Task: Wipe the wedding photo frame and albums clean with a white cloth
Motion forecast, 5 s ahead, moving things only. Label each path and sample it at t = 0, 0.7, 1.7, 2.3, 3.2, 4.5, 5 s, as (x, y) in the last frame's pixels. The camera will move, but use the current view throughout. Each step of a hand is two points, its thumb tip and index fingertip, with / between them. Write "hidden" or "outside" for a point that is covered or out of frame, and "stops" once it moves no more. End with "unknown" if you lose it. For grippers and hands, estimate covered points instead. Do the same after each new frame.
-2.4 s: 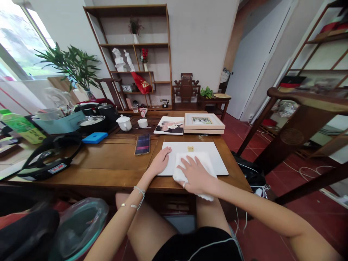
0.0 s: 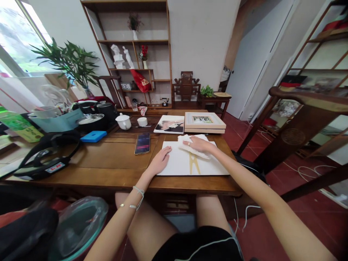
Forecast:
white cloth: (194, 145) (217, 165) (220, 163) (221, 167) (226, 170) (205, 147) (210, 163)
right hand: (183, 142)/(187, 142) (203, 173)/(201, 162) (207, 170)/(201, 156) (208, 182)/(202, 163) (214, 180)/(206, 163) (191, 149)/(190, 143) (198, 165)/(195, 155)

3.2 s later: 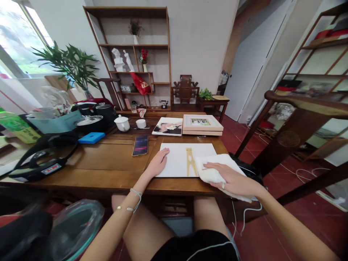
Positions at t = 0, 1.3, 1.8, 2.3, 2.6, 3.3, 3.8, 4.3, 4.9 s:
white cloth: (222, 172) (202, 149) (207, 165) (185, 147) (188, 150) (200, 149) (188, 169) (180, 160) (182, 149)
right hand: (210, 181)/(203, 165) (189, 151)/(187, 145) (194, 167)/(192, 157) (172, 151)/(173, 150) (177, 150)/(179, 150) (188, 145)/(188, 147) (173, 185)/(172, 167) (167, 176)/(169, 161) (170, 147)/(174, 151)

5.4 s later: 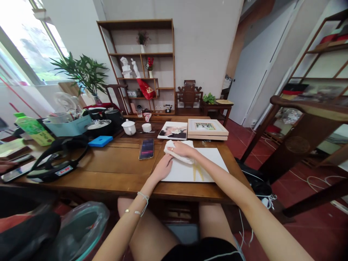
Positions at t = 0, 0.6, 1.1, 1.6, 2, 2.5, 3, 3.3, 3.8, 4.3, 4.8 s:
white cloth: (179, 151) (214, 163) (211, 155) (221, 174) (213, 154) (218, 165) (217, 170) (219, 168) (226, 171) (208, 154) (198, 175)
right hand: (169, 148)/(171, 149) (206, 162)/(205, 154) (199, 159)/(197, 147) (210, 181)/(203, 166) (200, 160)/(199, 151) (206, 165)/(203, 154) (203, 178)/(199, 164) (207, 166)/(204, 157) (212, 176)/(208, 164) (193, 152)/(194, 147) (185, 189)/(181, 172)

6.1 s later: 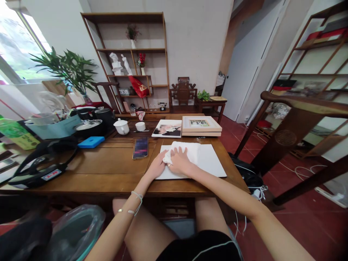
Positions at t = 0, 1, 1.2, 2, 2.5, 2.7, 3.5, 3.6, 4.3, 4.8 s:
white cloth: (181, 154) (183, 181) (186, 166) (183, 154) (182, 149) (199, 148) (209, 149) (208, 148) (208, 148) (218, 167)
right hand: (168, 167)/(169, 154) (168, 198)/(166, 176) (174, 168)/(175, 159) unknown

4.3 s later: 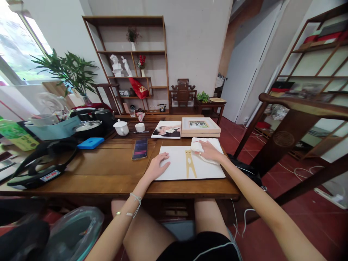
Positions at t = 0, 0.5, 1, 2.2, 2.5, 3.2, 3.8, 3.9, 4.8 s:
white cloth: (207, 149) (217, 168) (213, 161) (187, 164) (188, 153) (180, 165) (183, 157) (174, 151) hidden
left hand: (169, 162)/(170, 159) (170, 162)/(170, 159) (169, 162)/(170, 158) (169, 163)/(170, 158) (166, 158)/(170, 156) (164, 155)/(169, 155) (169, 163)/(171, 156) stops
right hand: (196, 153)/(194, 144) (209, 173)/(202, 163) (206, 170)/(200, 159) (177, 160)/(177, 156) (175, 155)/(177, 153) (168, 176)/(168, 166) (174, 149)/(177, 153) (165, 144)/(169, 147) unknown

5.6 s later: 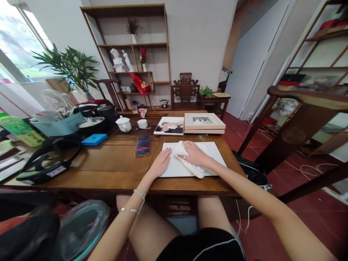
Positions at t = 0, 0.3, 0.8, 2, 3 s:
white cloth: (191, 158) (184, 159) (199, 151) (212, 170) (187, 149)
left hand: (170, 157)/(174, 151) (169, 157)/(173, 150) (170, 157)/(173, 151) (170, 157)/(173, 152) (171, 167)/(171, 157)
right hand: (179, 156)/(181, 150) (175, 172)/(171, 160) (196, 151)/(188, 147) (203, 173)/(195, 164) (178, 148)/(176, 150)

